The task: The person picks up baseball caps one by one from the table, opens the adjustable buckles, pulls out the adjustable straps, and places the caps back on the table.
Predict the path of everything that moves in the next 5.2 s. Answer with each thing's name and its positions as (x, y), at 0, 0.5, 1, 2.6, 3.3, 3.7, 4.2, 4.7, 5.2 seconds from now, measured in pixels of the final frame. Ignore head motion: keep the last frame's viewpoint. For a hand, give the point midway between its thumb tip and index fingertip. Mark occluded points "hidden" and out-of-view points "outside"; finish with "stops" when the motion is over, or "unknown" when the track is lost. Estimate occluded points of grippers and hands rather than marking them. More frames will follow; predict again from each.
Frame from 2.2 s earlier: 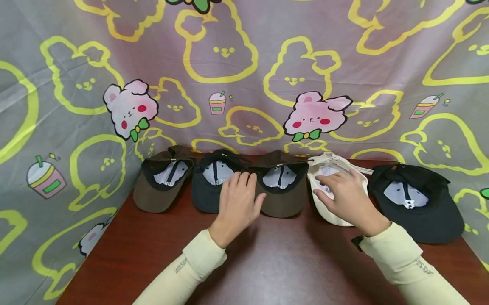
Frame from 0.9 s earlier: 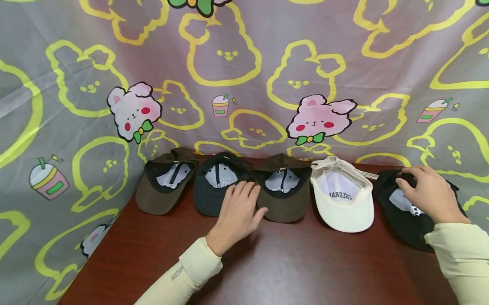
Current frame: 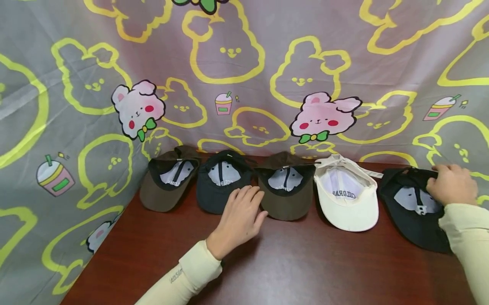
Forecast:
black baseball cap with white letter logo: (417, 208) (418, 208) (417, 210) (425, 190) (361, 178) (343, 176) (307, 177) (298, 184) (292, 188)
left hand: (264, 202) (263, 202) (261, 203) (261, 205) (261, 200) (257, 192) (256, 174) (275, 156) (286, 151)
right hand: (441, 176) (445, 182) (443, 186) (463, 140) (393, 127) (357, 124) (324, 130) (313, 138) (303, 141)

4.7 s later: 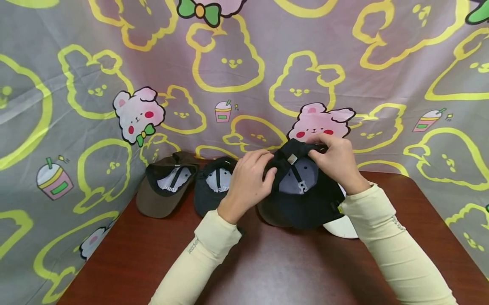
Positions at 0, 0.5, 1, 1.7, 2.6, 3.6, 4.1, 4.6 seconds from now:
black baseball cap with white letter logo: (301, 186) (295, 190) (293, 190) (291, 194) (287, 198) stops
left hand: (274, 162) (284, 157) (288, 156) (286, 154) (280, 144) (291, 147) (291, 151) (290, 150)
right hand: (310, 145) (301, 148) (298, 148) (296, 149) (288, 154) (294, 151) stops

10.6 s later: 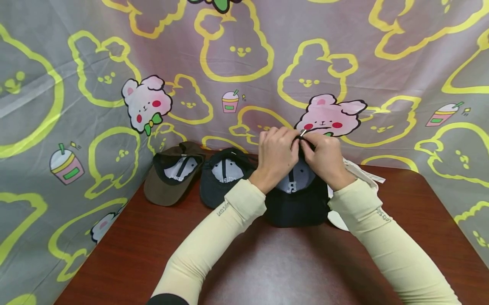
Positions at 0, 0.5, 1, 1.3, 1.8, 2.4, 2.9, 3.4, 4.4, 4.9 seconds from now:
black baseball cap with white letter logo: (296, 186) (294, 187) (295, 191) (294, 192) (295, 193) (295, 195) (296, 196) stops

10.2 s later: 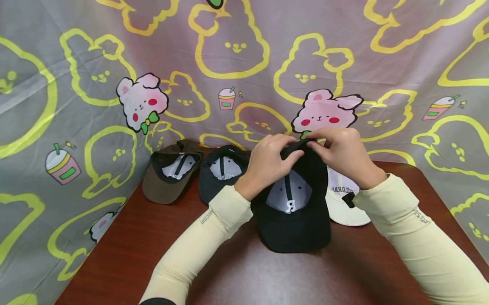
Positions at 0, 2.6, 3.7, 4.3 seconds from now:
black baseball cap with white letter logo: (293, 200) (429, 173) (414, 193) (415, 197)
left hand: (299, 146) (251, 180) (246, 183) (247, 185)
right hand: (309, 140) (476, 196) (449, 222) unknown

